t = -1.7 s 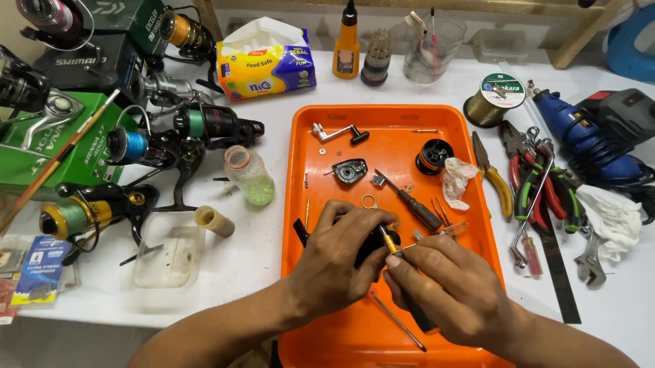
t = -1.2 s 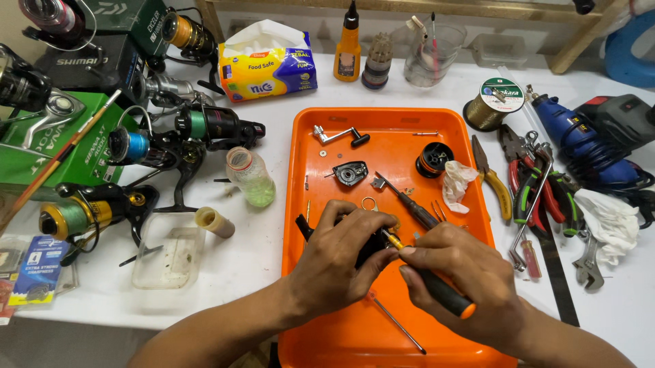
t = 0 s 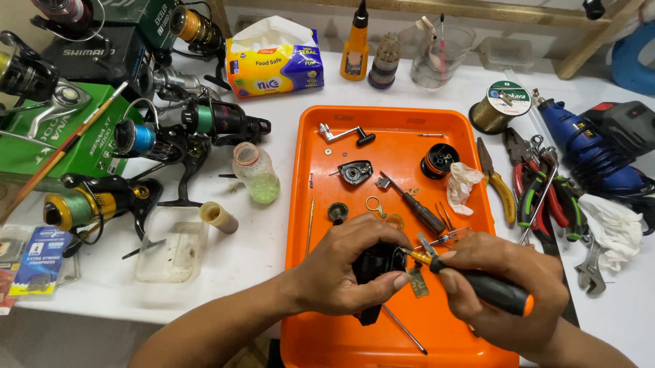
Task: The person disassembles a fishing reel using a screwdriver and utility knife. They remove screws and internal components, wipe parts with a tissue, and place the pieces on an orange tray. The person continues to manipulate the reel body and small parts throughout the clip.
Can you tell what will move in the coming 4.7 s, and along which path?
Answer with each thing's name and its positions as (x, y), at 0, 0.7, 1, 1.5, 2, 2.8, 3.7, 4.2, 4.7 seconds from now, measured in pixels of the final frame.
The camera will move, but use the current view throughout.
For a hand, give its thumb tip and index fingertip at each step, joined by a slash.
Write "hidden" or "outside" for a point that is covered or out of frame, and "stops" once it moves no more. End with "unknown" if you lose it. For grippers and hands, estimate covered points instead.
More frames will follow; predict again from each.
black fishing reel body: (375, 268) (377, 267) (381, 268) (383, 313) (378, 297) (367, 265) (363, 292) (358, 285) (360, 284)
black and orange screwdriver with gold collar: (476, 284) (457, 302) (473, 245) (496, 217) (522, 232) (443, 236) (428, 277) (460, 231) (451, 242)
left hand: (405, 279)/(408, 249) (399, 275)/(405, 249) (401, 277)/(410, 253) (405, 337)/(417, 320) (401, 314)/(413, 298) (393, 272)/(392, 251) (398, 288)/(401, 245) (398, 269)/(395, 235) (403, 269)/(419, 253)
right hand: (444, 270)/(447, 253) (420, 289)/(433, 272) (444, 237)/(452, 247) (495, 202)/(483, 214) (524, 225)/(504, 218) (417, 253)/(412, 234) (415, 276)/(406, 262) (437, 231)/(447, 229) (445, 253)/(428, 230)

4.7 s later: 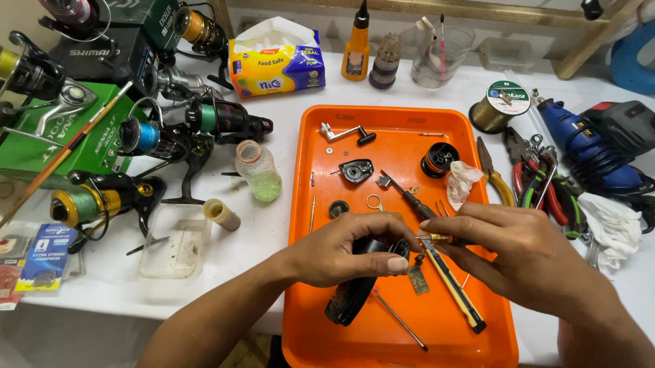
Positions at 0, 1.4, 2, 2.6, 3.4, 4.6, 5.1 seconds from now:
black fishing reel body: (360, 280) (364, 278) (363, 278) (368, 280) (368, 283) (367, 286) (374, 282)
black and orange screwdriver with gold collar: (450, 239) (451, 234) (448, 239) (460, 240) (461, 241) (458, 243) (465, 245)
left hand: (403, 264)/(418, 250) (403, 260)/(416, 239) (405, 259)/(411, 259) (408, 269)/(419, 250) (407, 269)/(422, 248) (407, 272)/(421, 248) (412, 275)/(419, 242)
right hand: (444, 250)/(427, 227) (428, 235)/(423, 222) (439, 240)/(420, 229) (436, 239)/(432, 231) (439, 241)/(429, 230) (433, 250)/(422, 235) (434, 239)/(435, 232)

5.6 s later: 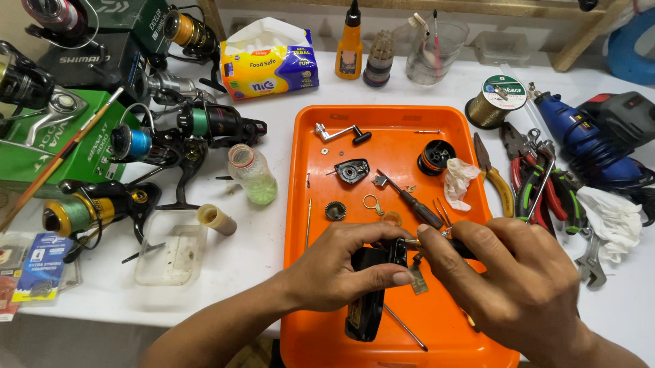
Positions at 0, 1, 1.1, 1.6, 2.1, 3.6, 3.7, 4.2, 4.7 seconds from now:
black fishing reel body: (369, 290) (380, 307) (384, 354) (339, 260) (344, 259) (361, 283) (359, 283) (357, 273) (357, 269)
black and orange screwdriver with gold collar: (460, 247) hidden hidden hidden hidden (447, 259) stops
yellow utility knife: (468, 317) (468, 317) (468, 317) (468, 317) (468, 317) (459, 233) (468, 230) (477, 237) (535, 251)
left hand: (406, 278)/(418, 245) (397, 357)/(415, 317) outside/(426, 361) (367, 258)/(364, 262) (369, 208)/(366, 254) (393, 294)/(396, 247) (395, 296)/(395, 249) (392, 281)/(390, 239) (387, 266)/(388, 238)
right hand: (435, 245)/(427, 233) (440, 211)/(426, 188) (439, 215)/(428, 197) (410, 208)/(458, 233) (434, 214)/(445, 218) (463, 216)/(451, 210) (470, 213)/(453, 208) (483, 214)/(470, 206) (501, 233)/(502, 209)

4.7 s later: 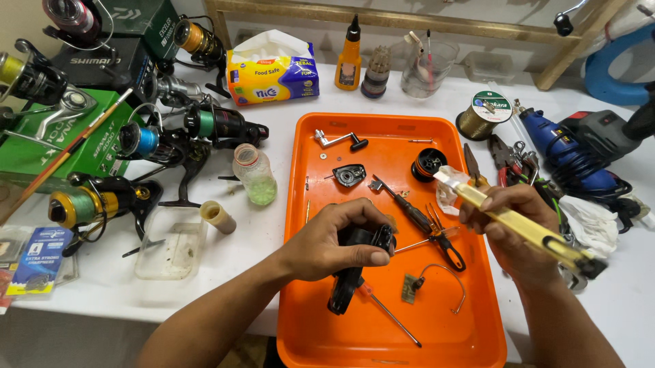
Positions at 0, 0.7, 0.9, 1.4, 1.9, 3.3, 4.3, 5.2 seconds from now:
black fishing reel body: (356, 262) (353, 283) (352, 284) (353, 280) (356, 283) (365, 272) (359, 267) (363, 265)
yellow utility knife: (517, 223) (513, 242) (503, 245) (509, 264) (517, 267) (512, 271) (505, 261) (484, 247)
left hand: (385, 258)/(386, 234) (382, 257)/(400, 266) (382, 255)/(396, 266) (389, 259)/(396, 264) (393, 267)/(400, 271) (395, 288)/(398, 250) (392, 280)/(392, 244) (395, 284)/(393, 244)
right hand: (490, 230)/(491, 209) (481, 256)/(456, 241) (466, 263)/(444, 246) (461, 276)/(438, 258) (462, 278)/(441, 262) (469, 297)/(451, 278) (470, 271)/(461, 240) (465, 264)/(438, 248)

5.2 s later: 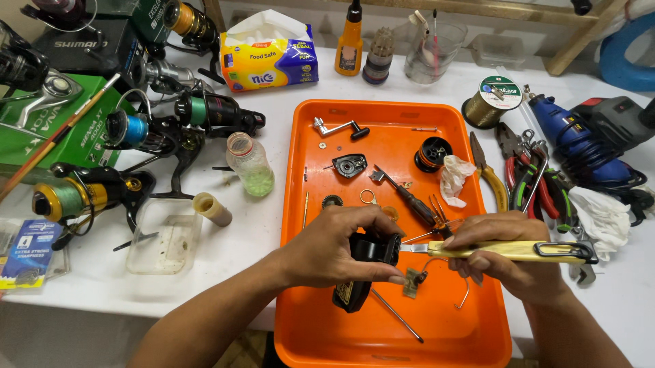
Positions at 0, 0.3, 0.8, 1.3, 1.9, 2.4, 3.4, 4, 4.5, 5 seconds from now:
black fishing reel body: (363, 262) (363, 262) (364, 262) (364, 261) (370, 259) (369, 268) (365, 271) (368, 269) (368, 268) (326, 220)
yellow utility knife: (501, 250) (498, 251) (502, 264) (501, 262) (486, 251) (479, 251) (475, 254) (474, 250) (487, 242) (495, 204)
left hand: (398, 282)/(396, 239) (398, 284)/(397, 239) (400, 282)/(396, 240) (401, 279)/(396, 238) (397, 275)/(392, 242) (393, 279)/(387, 257) (389, 281)/(391, 263) (392, 284)/(392, 259) (392, 281)/(392, 260) (335, 166)/(346, 204)
right hand: (473, 262)/(444, 244) (466, 261)/(439, 247) (457, 268)/(441, 253) (457, 267)/(441, 252) (468, 269)/(439, 245) (468, 266)/(439, 248) (473, 272)/(438, 254) (481, 270)/(438, 249) (497, 262)/(451, 238) (462, 205)/(449, 215)

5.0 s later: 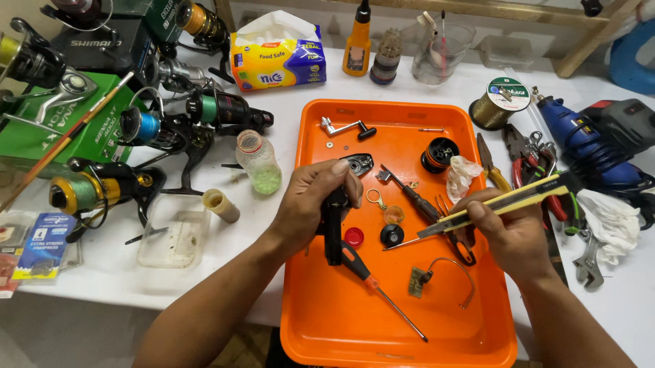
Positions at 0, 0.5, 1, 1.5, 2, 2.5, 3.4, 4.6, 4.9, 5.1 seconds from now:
black fishing reel body: (334, 217) (373, 236) (377, 226) (365, 220) (368, 221) (355, 183) (369, 217) (368, 225) (353, 212) (350, 208)
yellow utility knife: (501, 204) (503, 200) (490, 197) (485, 204) (490, 207) (454, 227) (404, 294) (411, 282) stops
small crumpled stained tissue: (462, 178) (462, 178) (462, 178) (462, 178) (462, 178) (462, 178) (462, 178) (422, 179) (405, 179) (407, 174)
left hand: (344, 164)/(354, 202) (380, 229)/(392, 216) (385, 240)/(392, 215) (382, 231)/(388, 212) (386, 228)/(391, 205) (379, 197)/(377, 164) (395, 234)/(398, 194) (406, 226)/(389, 214) (384, 206)/(374, 203) (380, 202)/(375, 198)
right hand: (469, 205)/(456, 215) (481, 198)/(459, 194) (463, 196)/(456, 211) (460, 204)/(457, 209) (454, 224)/(450, 207) (431, 257)/(455, 262) (410, 317)/(435, 308) (430, 187)/(425, 191) (420, 185)/(416, 194) (428, 179)/(422, 187)

